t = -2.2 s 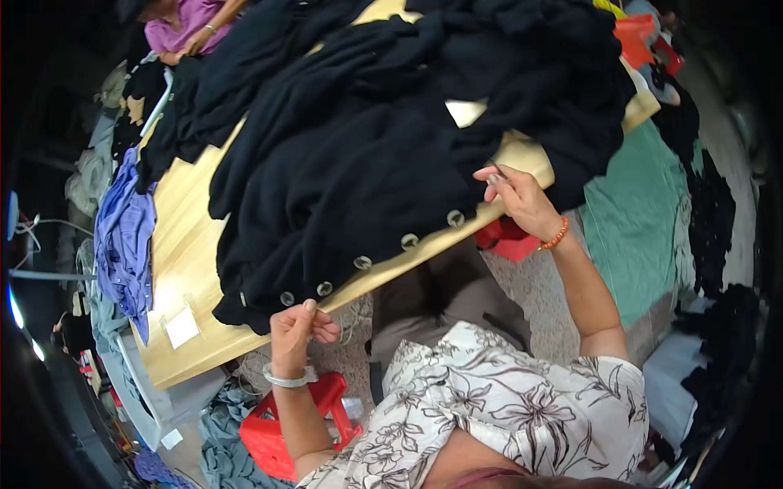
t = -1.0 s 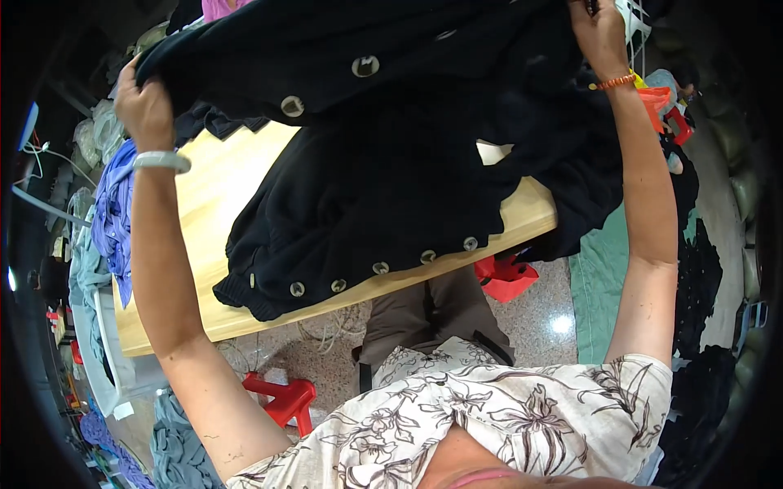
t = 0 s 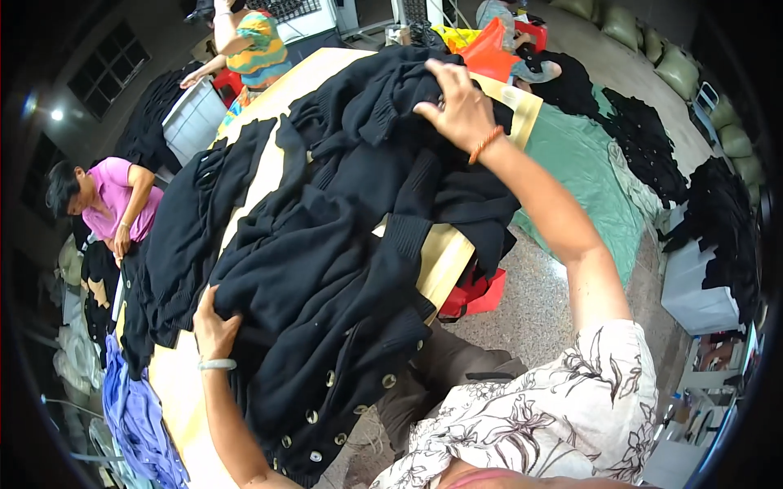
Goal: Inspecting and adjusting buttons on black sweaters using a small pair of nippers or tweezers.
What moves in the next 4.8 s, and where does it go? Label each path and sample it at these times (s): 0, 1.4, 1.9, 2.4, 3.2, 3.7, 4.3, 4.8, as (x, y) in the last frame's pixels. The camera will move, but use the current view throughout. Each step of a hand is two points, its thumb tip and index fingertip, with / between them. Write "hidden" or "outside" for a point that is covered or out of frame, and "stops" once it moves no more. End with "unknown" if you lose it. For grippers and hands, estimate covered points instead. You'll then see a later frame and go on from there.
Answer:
black buttoned cardigan: (391, 104) (334, 201) (283, 184) (257, 220) (301, 355) (294, 364) (302, 330) (303, 323)
small black thread nippers: hidden (437, 290) hidden hidden hidden (340, 450) (367, 189) (321, 168)
left hand: (236, 311)/(219, 285) (192, 193)/(207, 179) unknown
right hand: (418, 106)/(430, 64) (412, 322)/(378, 272) outside (33, 159)/(42, 148) (376, 360)/(337, 337) (341, 442)/(305, 439) (356, 206)/(352, 193) (282, 215)/(284, 192)

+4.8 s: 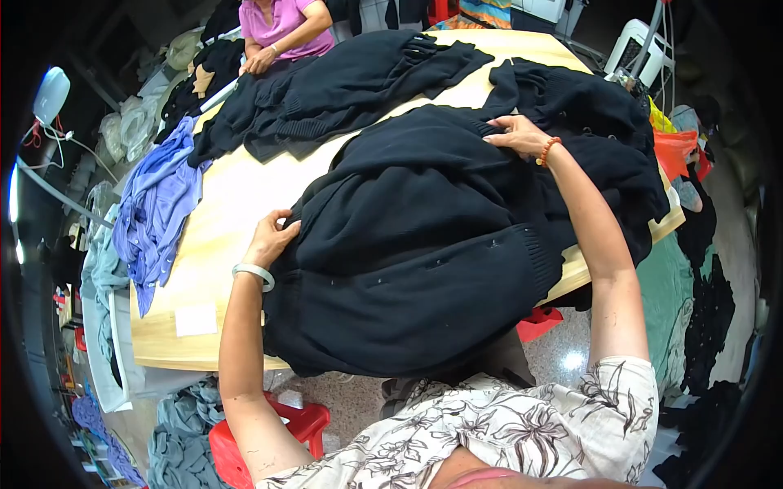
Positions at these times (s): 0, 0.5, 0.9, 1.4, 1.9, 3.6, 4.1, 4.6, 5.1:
black buttoned cardigan: (410, 238) (391, 241) (412, 247) (400, 243) (401, 248) (394, 269) (401, 268) (404, 268) (407, 265)
small black thread nippers: (554, 134) (527, 96) (580, 174) (545, 144) (504, 116) (498, 309) (484, 322) (415, 315) (391, 321)
left hand: (299, 224)/(289, 215) (264, 205)/(249, 185) (281, 286)/(278, 242) (296, 276)/(289, 259) (273, 265)/(264, 260) (328, 336)/(315, 325) (384, 328)/(366, 312) (373, 322)/(370, 319) (375, 328)/(372, 328)
right hand: (483, 140)/(487, 124) (503, 105)/(506, 91) (563, 180)/(557, 169) (473, 139)/(465, 120) (503, 122)/(505, 110) (479, 298)/(478, 289) (470, 315)/(466, 301) (428, 328)/(414, 300) (405, 332)/(402, 309)

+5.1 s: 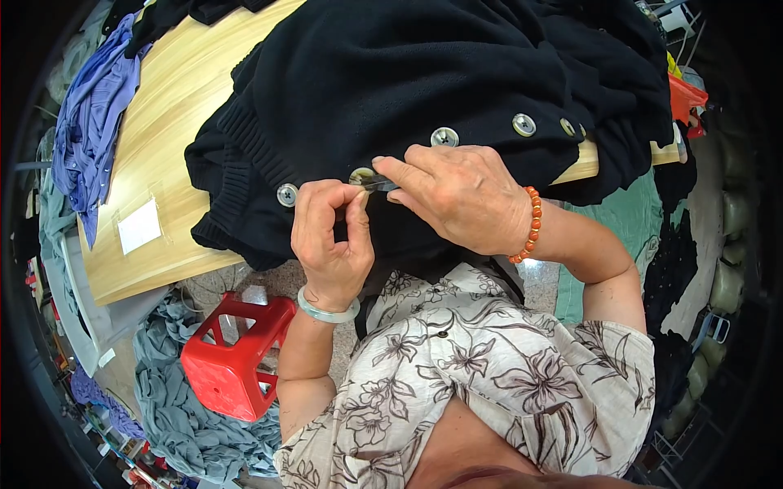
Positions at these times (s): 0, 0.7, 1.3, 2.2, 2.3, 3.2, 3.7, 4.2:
black buttoned cardigan: (404, 110) (397, 105) (397, 98) (389, 110) (390, 112) (385, 118) (387, 116) (393, 119)
small black thread nippers: (379, 183) (375, 179) (387, 210) (412, 204) (411, 206) (414, 215) (411, 213) (409, 219)
left hand: (357, 195)/(353, 193) (337, 228)/(323, 214) (354, 185)/(365, 164) (308, 193)/(285, 170) (306, 195)/(286, 175) (306, 212)/(286, 200) (292, 210)/(282, 214) (303, 197)/(289, 178)
right hand: (398, 199)/(395, 167) (379, 196)/(372, 151) (399, 197)/(385, 186) (427, 197)/(395, 177) (428, 198)/(395, 179) (424, 201)/(407, 192) (423, 202)/(406, 191) (429, 205)/(405, 197)

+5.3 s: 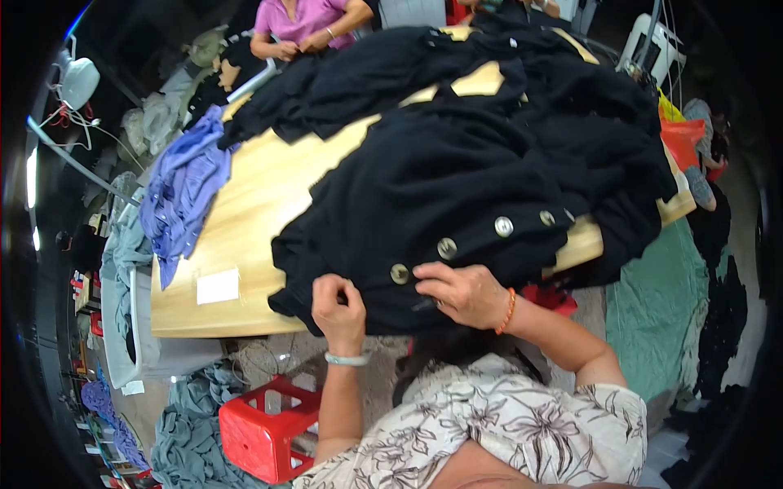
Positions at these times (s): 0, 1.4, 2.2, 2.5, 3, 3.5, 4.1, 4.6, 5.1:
black buttoned cardigan: (428, 214) (414, 227) (413, 226) (413, 226) (425, 219) (428, 225) stops
small black thread nippers: (427, 303) (355, 300) (390, 281) (443, 276) (446, 286) (444, 290) (444, 291) (433, 294) (416, 293)
left hand: (346, 283)/(344, 285) (343, 295)/(341, 296) (313, 332)/(314, 337) (351, 299)/(331, 285) (401, 280)/(388, 255) (398, 288)/(394, 275) (391, 286)/(391, 279) (388, 289)/(385, 285) (386, 290)/(384, 288)
right hand: (440, 297)/(424, 287) (372, 302)/(374, 294) (391, 292)/(403, 278) (440, 280)/(436, 263) (459, 287)/(435, 261) (456, 289)/(434, 265) (454, 289)/(433, 266) (438, 305)/(430, 271) (424, 308)/(431, 293)

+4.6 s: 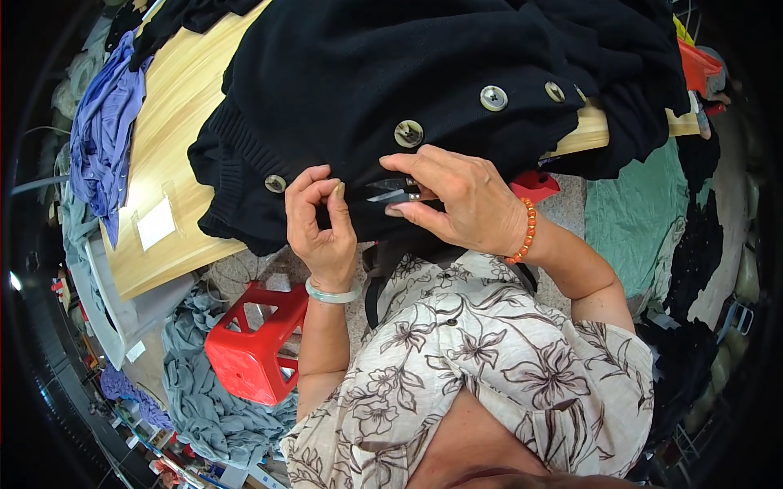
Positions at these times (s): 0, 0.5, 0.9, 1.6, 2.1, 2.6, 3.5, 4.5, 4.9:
small black thread nippers: (396, 191) (373, 189) (357, 190) (386, 186) (420, 181) (412, 185) (358, 185) (351, 199) (347, 206)
left hand: (337, 186)/(332, 183) (334, 188)/(331, 186) (335, 188)/(332, 186) (328, 229)/(325, 230) (363, 169)/(340, 147) (339, 181)/(338, 169) (331, 182)/(328, 175) (335, 191)/(332, 184) (320, 192)/(327, 188)
right hand: (404, 205)/(390, 159) (386, 210)/(394, 187) (369, 206)/(387, 194) (394, 201)/(407, 186) (423, 197)/(435, 180) (418, 201)/(431, 184) (369, 204)/(386, 188) (360, 210)/(381, 200) (362, 221)/(378, 204)

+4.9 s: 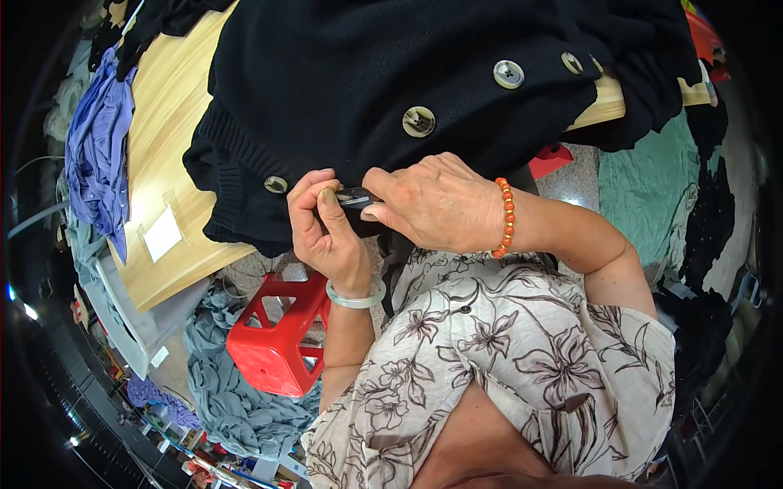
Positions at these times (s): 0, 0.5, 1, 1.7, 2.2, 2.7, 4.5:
black buttoned cardigan: (385, 89) (385, 93) (381, 88) (390, 78) (378, 83) (384, 77) (402, 79)
small black thread nippers: (356, 198) (360, 208) (392, 196) (496, 112) (508, 111) (586, 162) (639, 163)
left hand: (326, 187)/(333, 182) (328, 190)/(335, 189) (359, 238)/(360, 240) (353, 178)/(338, 156) (397, 229)/(384, 240) (297, 176)/(264, 157) (397, 145)/(398, 134)
right hand: (374, 214)/(389, 193) (376, 221)/(394, 207) (411, 213)/(418, 194) (487, 116)/(485, 90) (490, 114)/(487, 88) (583, 170)/(523, 176) (628, 167)/(603, 169)

